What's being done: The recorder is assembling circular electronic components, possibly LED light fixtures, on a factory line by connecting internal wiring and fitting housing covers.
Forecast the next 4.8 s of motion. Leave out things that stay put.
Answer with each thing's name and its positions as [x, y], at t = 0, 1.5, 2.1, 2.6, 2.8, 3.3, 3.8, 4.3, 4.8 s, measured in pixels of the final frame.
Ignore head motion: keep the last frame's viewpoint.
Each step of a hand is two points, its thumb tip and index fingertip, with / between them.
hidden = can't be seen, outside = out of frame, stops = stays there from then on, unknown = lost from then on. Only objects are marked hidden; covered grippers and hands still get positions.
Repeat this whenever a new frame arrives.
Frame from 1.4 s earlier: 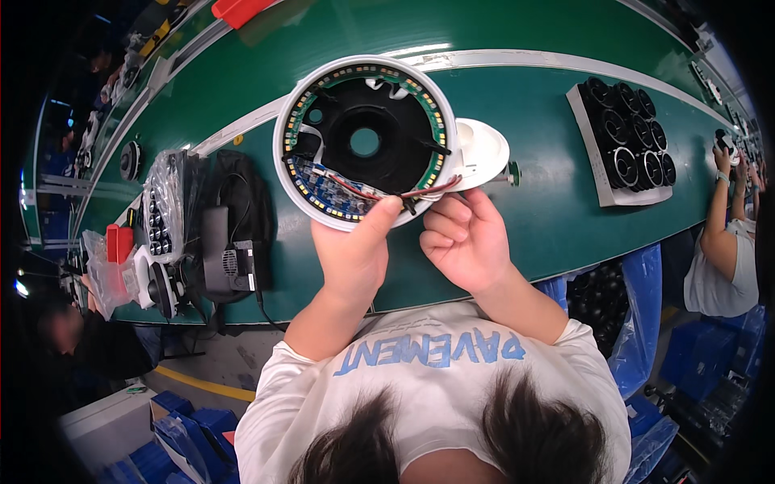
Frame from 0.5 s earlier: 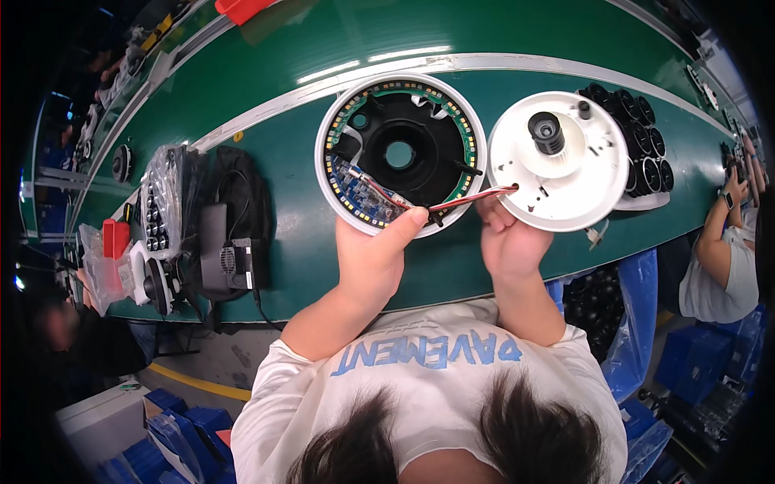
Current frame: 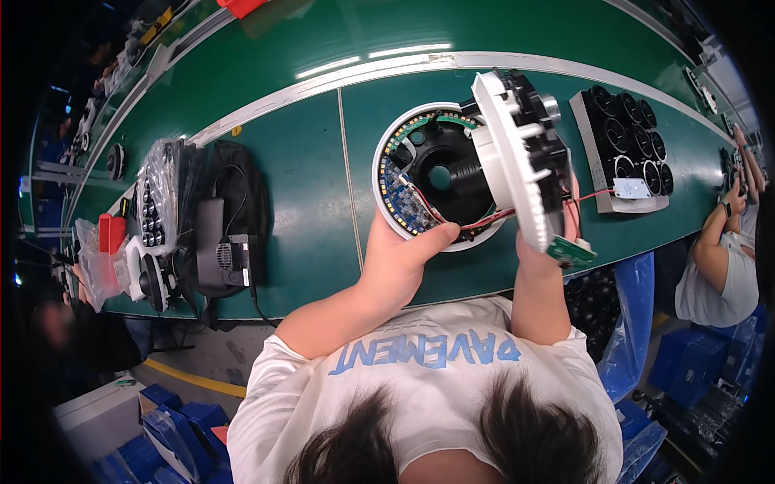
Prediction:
black round housing with LED ring, small center hole: [441, 177] [447, 177] [412, 179] [407, 173] hidden hidden hidden hidden [425, 189]
white round plate with motor, lens and wires: [523, 163] [535, 188] [479, 197] [472, 188] [444, 173] [422, 159] [417, 153] [453, 181] [490, 203]
left hand: [458, 227]/[433, 179] [462, 234]/[435, 184] [475, 250]/[422, 180] [477, 243]/[431, 173] [461, 227]/[433, 173] [437, 214]/[404, 167] [419, 202]/[412, 165] [452, 225]/[434, 174] [483, 262]/[436, 178]
right hand: [552, 194]/[531, 175] [558, 215]/[534, 152] [529, 240]/[541, 145] [510, 223]/[535, 140] [491, 232]/[523, 164] [467, 269]/[483, 257] [585, 270]/[553, 282] [478, 223]/[520, 135] [526, 253]/[546, 142]

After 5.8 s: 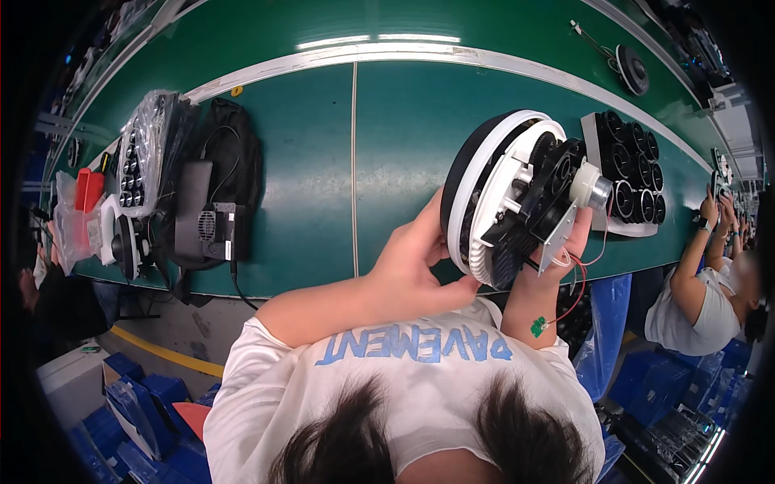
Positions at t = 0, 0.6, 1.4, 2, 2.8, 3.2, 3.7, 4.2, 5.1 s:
black round housing with LED ring, small center hole: [466, 181] [464, 184] hidden hidden hidden hidden [471, 167] [389, 29] [449, 121]
white round plate with motor, lens and wires: [523, 200] [514, 212] [476, 197] [486, 213] [485, 214] [488, 214] [481, 224] [430, 69] [507, 141]
left hand: [476, 285]/[472, 174] [459, 246]/[467, 180] [409, 177]/[452, 171] [437, 196]/[462, 181] [435, 215]/[445, 175] [444, 213]/[447, 168] [463, 268]/[427, 174] [430, 118]/[367, 38] [491, 252]/[466, 61]
right hand: [567, 245]/[566, 150] [559, 264]/[557, 167] [474, 238]/[475, 197] [490, 232]/[484, 185] [518, 211]/[497, 168] [543, 239]/[540, 178] [523, 239]/[516, 184] [480, 225]/[471, 183] [499, 210]/[587, 88]

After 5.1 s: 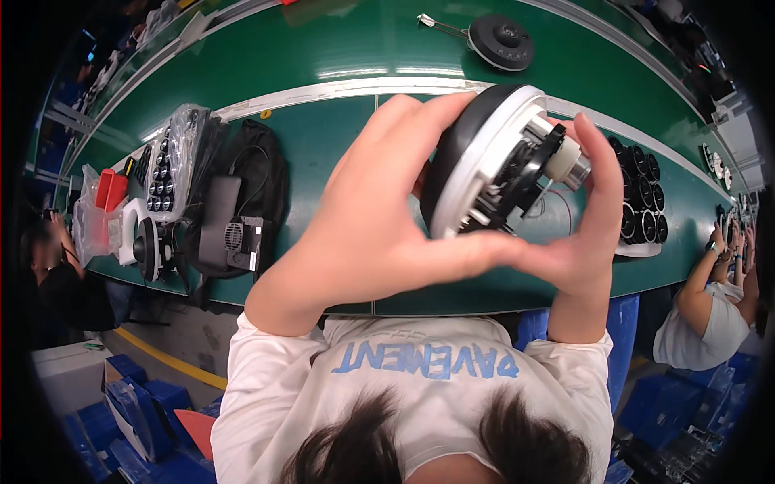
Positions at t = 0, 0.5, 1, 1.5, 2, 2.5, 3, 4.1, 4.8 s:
black round housing with LED ring, small center hole: [458, 151] [446, 118] [449, 121] [457, 123] [435, 81] [406, 38] [527, 16] [466, 32] [434, 31]
white round plate with motor, lens and wires: [506, 167] [505, 131] [497, 133] [501, 133] [476, 103] [448, 52] [527, 30] hidden hidden
left hand: [493, 263]/[472, 100] [482, 231]/[438, 73] [474, 205]/[435, 78] [451, 207]/[441, 75] [478, 154]/[437, 61] [434, 52]/[411, 15] [496, 34]/[520, 13] [471, 65]/[476, 53] [443, 61]/[446, 49]
right hand: [503, 229]/[573, 117] [506, 201]/[561, 55] [502, 189]/[549, 57] [517, 181]/[546, 58] [482, 142]/[520, 51] [518, 82]/[528, 40] [484, 105]/[479, 101] [487, 111]/[480, 109] [491, 109]/[483, 107]

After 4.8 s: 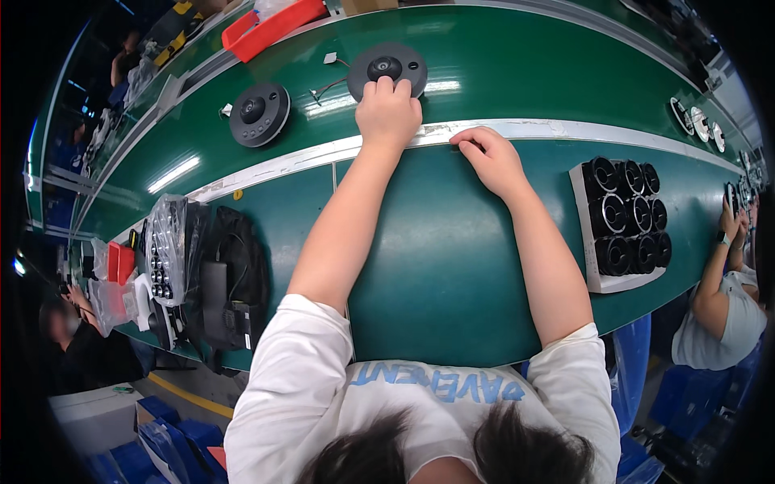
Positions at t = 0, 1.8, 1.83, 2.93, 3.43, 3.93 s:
black round housing with LED ring, small center hole: [386, 71] [311, 93] stops
left hand: [406, 100]/[407, 85] [446, 158]/[445, 154] stops
right hand: [464, 145]/[456, 144] [457, 152]/[456, 149] [456, 153]/[456, 149] stops

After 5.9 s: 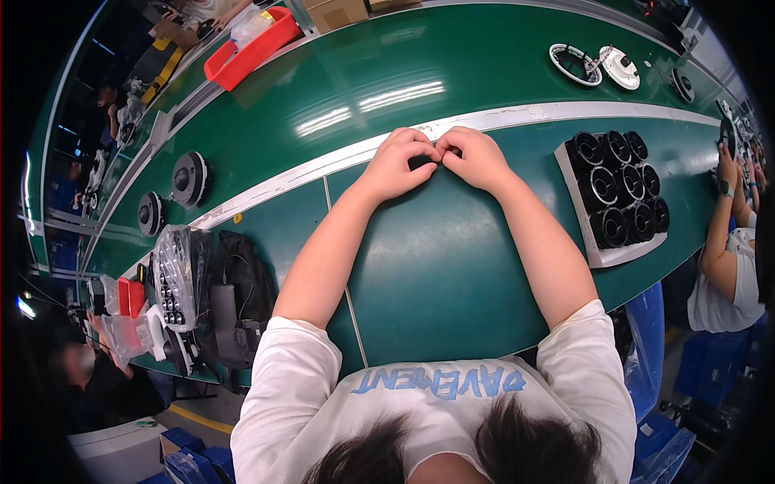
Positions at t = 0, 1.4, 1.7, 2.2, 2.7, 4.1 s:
black round housing with LED ring, large center hole: [575, 64] [575, 64] [575, 64] [575, 64] [575, 64] [440, 70]
left hand: [431, 171]/[436, 160] [426, 166]/[432, 148] [424, 164]/[432, 148] [424, 165]/[434, 147] [425, 166]/[434, 149] [417, 78]/[404, 76]
right hand: [443, 158]/[443, 157] [442, 149]/[436, 144] stops

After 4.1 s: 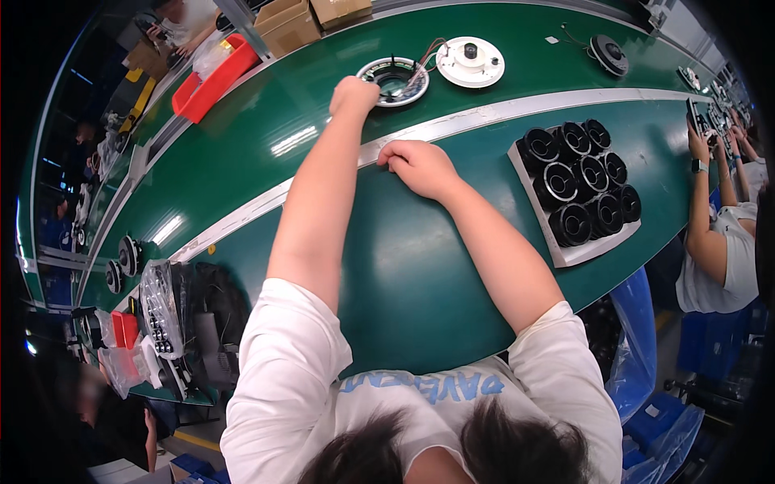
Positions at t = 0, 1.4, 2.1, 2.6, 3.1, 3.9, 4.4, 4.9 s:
black round housing with LED ring, large center hole: [394, 81] [291, 195] [249, 244] [212, 247] [214, 234] [200, 294] [179, 330] [169, 347]
white round plate with motor, lens and wires: [470, 62] [370, 324] [350, 327] [314, 316] [325, 323] [346, 307] [322, 319] [324, 299]
left hand: [372, 92]/[360, 91] [176, 309]/[203, 159] [321, 297]/[281, 249] [285, 268]/[250, 225] [283, 253]/[250, 214] [271, 278]/[241, 243] [241, 280]/[216, 261] [228, 283]/[204, 272]
right hand: [395, 162]/[384, 163] [373, 191]/[348, 158] [319, 241]/[314, 214] [336, 293]/[332, 280] [322, 301]/[314, 286] [354, 315]/[321, 277] [344, 307]/[324, 283] [375, 271]/[377, 255]

